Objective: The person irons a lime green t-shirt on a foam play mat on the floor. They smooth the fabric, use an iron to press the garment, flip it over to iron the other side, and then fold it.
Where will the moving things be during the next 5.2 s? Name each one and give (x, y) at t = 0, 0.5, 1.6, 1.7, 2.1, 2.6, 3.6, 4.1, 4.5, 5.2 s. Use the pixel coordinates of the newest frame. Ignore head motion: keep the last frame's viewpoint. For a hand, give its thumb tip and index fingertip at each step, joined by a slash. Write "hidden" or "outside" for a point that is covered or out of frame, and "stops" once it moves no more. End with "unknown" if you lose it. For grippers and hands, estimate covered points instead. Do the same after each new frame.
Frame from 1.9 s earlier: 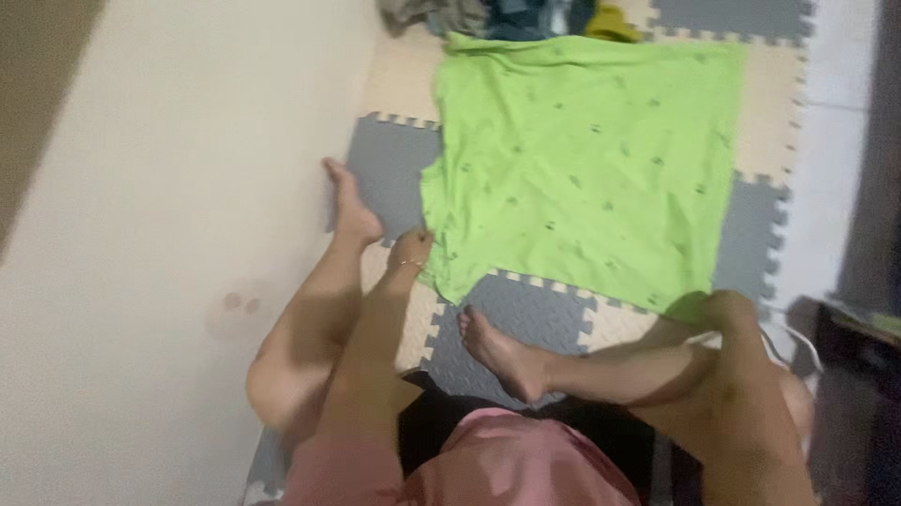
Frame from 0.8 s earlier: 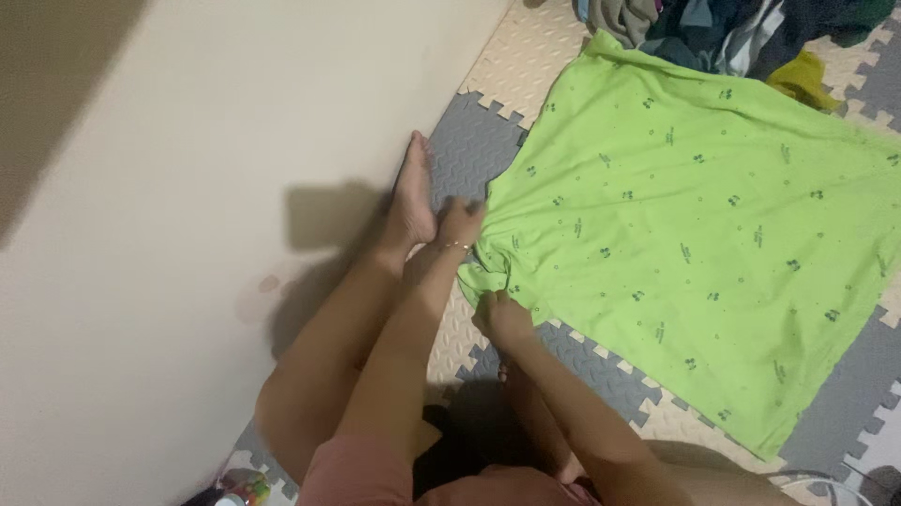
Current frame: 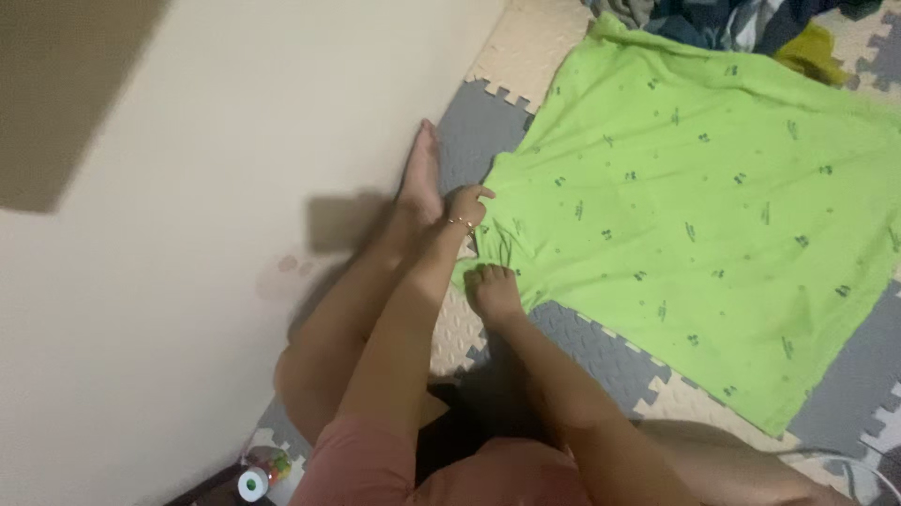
lime green t-shirt: (693, 208) (680, 214) (672, 200) (668, 202) (679, 191) (668, 194) (667, 199) (691, 191) (706, 210) (692, 205)
left hand: (478, 206)/(493, 196) (481, 202)/(481, 181) (689, 324)/(691, 316) (736, 324)/(733, 316) (852, 277)/(845, 236) (756, 327)/(764, 296) (706, 413)/(699, 410) (748, 405)/(755, 404) (628, 349)/(642, 340) (565, 292)/(576, 288)
right hand: (469, 284)/(472, 272) (458, 332)/(449, 311) (825, 325)/(836, 334) (816, 319)/(838, 328) (825, 294)/(835, 295) (840, 289)/(844, 302) (900, 289)/outside (854, 305)/(859, 316) (792, 303)/(805, 305) (767, 417)/(784, 423)

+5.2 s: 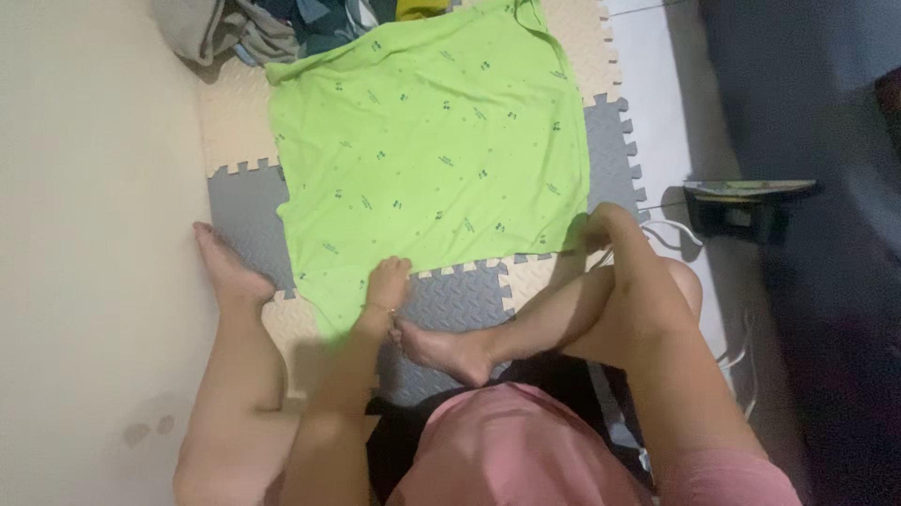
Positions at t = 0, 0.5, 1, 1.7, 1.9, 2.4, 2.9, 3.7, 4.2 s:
lime green t-shirt: (427, 152) (428, 156) (438, 163) (417, 161) (411, 160) (390, 150) (402, 143) (423, 160) (423, 160)
left hand: (402, 278)/(407, 268) (368, 295)/(371, 285) (375, 299)/(380, 295) (373, 299)/(376, 291) (377, 313)/(370, 312) (152, 223)/(205, 196) (251, 222)/(248, 217) (369, 297)/(357, 285) (445, 264)/(446, 259)
right hand: (586, 243)/(598, 238) (590, 255)/(599, 249) (589, 252)/(598, 245) (534, 261)/(537, 260) (532, 266)/(537, 264) (496, 233)/(497, 225) (498, 239)/(502, 236) (465, 257)/(471, 241) (544, 209)/(549, 203)

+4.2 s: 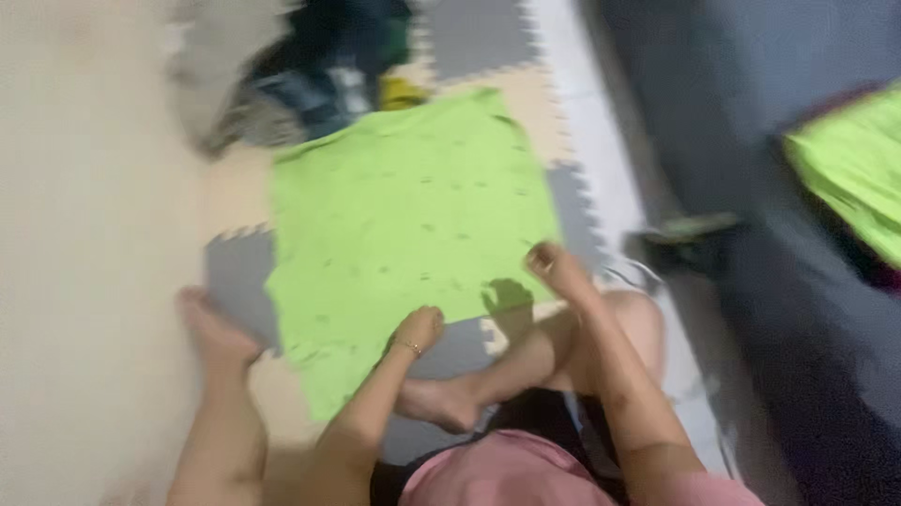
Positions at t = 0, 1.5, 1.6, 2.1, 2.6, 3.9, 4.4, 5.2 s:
black and silver clothes iron: (687, 243) (463, 301) (465, 295) (488, 256) (487, 269) (543, 241) (537, 277) (483, 262)
left hand: (440, 321)/(441, 316) (441, 335)/(427, 331) (440, 335)/(424, 332) (442, 335)/(420, 330) (443, 341)/(431, 342) (472, 330)/(457, 328) (474, 333)/(460, 330) (471, 327)/(441, 271)
right hand: (528, 262)/(533, 256) (450, 293)/(448, 279) (449, 287)/(450, 277) (472, 252)/(473, 229) (468, 275)/(480, 262) (529, 234)/(535, 221) (530, 277)/(536, 263) (475, 252)/(474, 243)

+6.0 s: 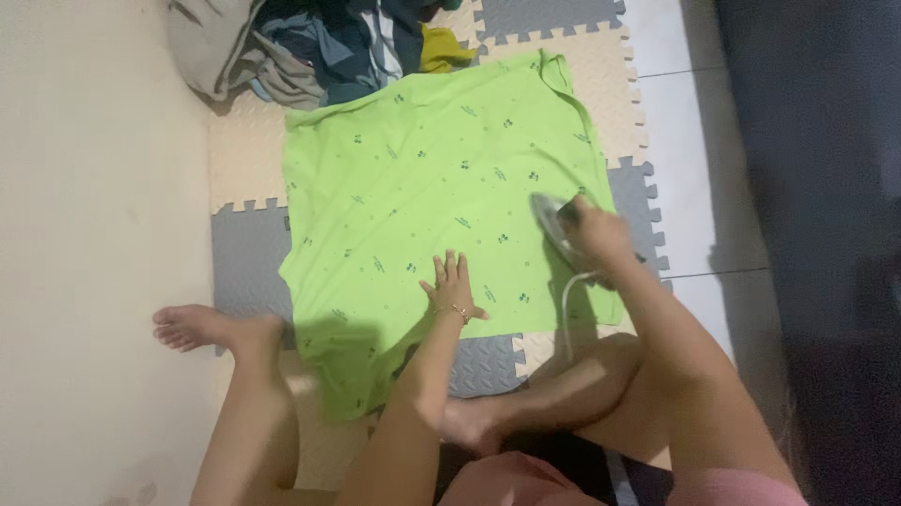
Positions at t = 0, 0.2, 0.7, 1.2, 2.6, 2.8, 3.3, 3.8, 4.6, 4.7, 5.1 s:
black and silver clothes iron: (577, 236) (610, 206) (610, 248) (622, 244) (485, 254) (473, 290) (479, 215) (521, 247) (560, 246) (570, 221) (581, 216)
left hand: (485, 320)/(458, 254) (483, 317)/(457, 250) (483, 319)/(454, 254) (482, 321)/(457, 253) (412, 347)/(370, 328) (415, 343)/(376, 323) (431, 337)/(399, 308) (444, 334)/(405, 303) stops
right hand: (564, 223)/(576, 215) (598, 178)/(622, 166) (594, 233)/(611, 217) (610, 223)/(629, 206) (448, 251)/(475, 241) (439, 312)/(463, 293) (446, 200)/(471, 192) (487, 254)/(507, 244) (526, 246)/(551, 237) (538, 206)/(563, 201) (559, 197)/(583, 190)

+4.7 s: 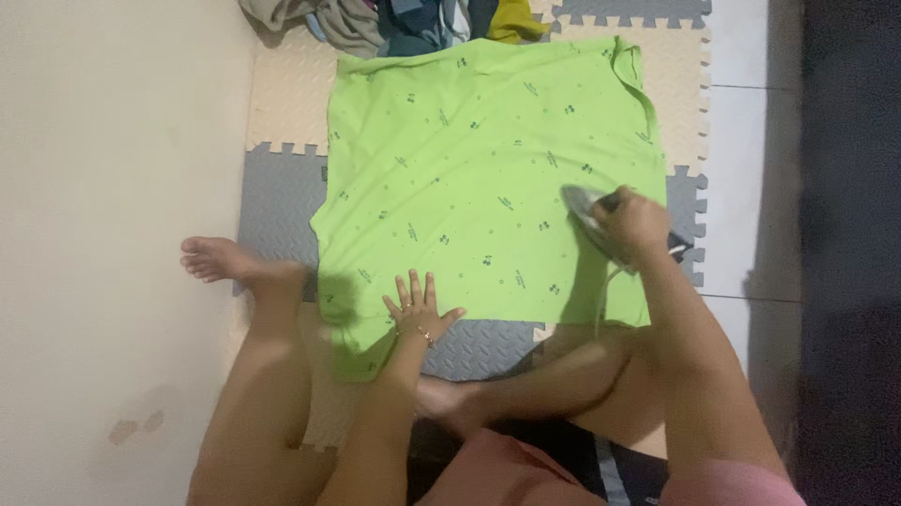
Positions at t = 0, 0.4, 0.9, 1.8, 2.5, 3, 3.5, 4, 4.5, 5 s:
lime green t-shirt: (487, 186) (487, 186) (487, 186) (487, 186) (487, 186) (487, 186) (487, 186) (495, 173) (489, 167) (492, 179)
black and silver clothes iron: (619, 228) (629, 225) (520, 266) (472, 253) (485, 225) (453, 236) (432, 248) (432, 258) (429, 256) (434, 266)
left hand: (464, 312)/(429, 275) (466, 310)/(433, 271) (435, 296)/(389, 266) (430, 316)/(384, 281) (427, 315)/(380, 281) (430, 316)/(383, 282) (423, 297)/(377, 265) (348, 173)/(333, 170) (305, 153)/(303, 154) (337, 228)/(329, 243)
right hand: (591, 206)/(616, 206) (611, 201)/(637, 199) (487, 267)/(509, 249) (439, 268)/(458, 251) (451, 222)/(472, 210) (420, 236)/(439, 223) (400, 261)/(419, 242) (398, 272)/(419, 256) (396, 270)/(416, 257) (397, 279)/(416, 264)

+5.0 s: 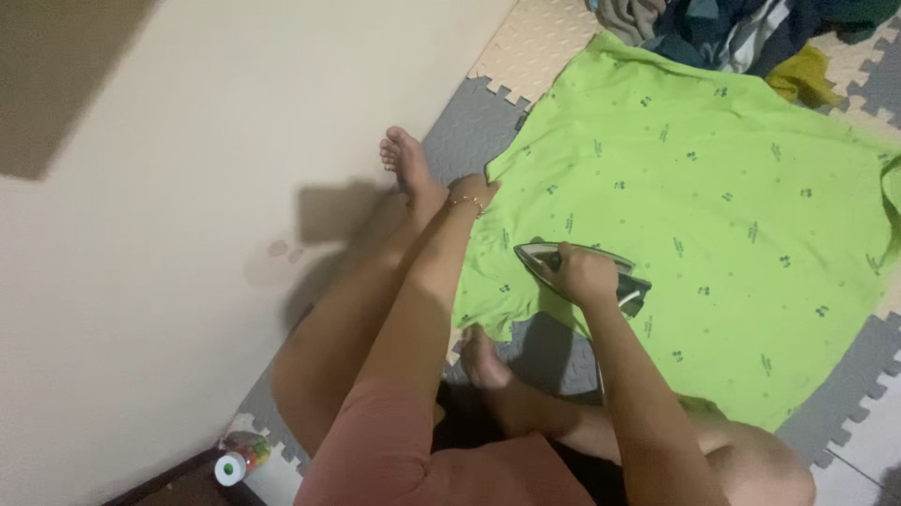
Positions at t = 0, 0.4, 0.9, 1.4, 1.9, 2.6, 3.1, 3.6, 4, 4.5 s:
black and silver clothes iron: (581, 274) (581, 272) (586, 271) (580, 199) (553, 208) (592, 198) (604, 282) (680, 294) (770, 325) outside
left hand: (498, 185)/(481, 194) (486, 172)/(495, 166) (515, 267)/(488, 217) (515, 279)/(484, 224) (517, 267)/(487, 233) (514, 267)/(488, 236) (512, 272)/(484, 239) (608, 317)/(591, 262) (597, 319)/(581, 262) (585, 303)/(571, 249)
right hand: (540, 266)/(563, 262) (541, 264)/(563, 258) (549, 261)/(572, 250) (537, 187)/(566, 182) (515, 212)/(539, 198) (550, 192)/(581, 191) (565, 279)/(591, 273) (652, 276)/(670, 275) (751, 290)/(780, 300) outside

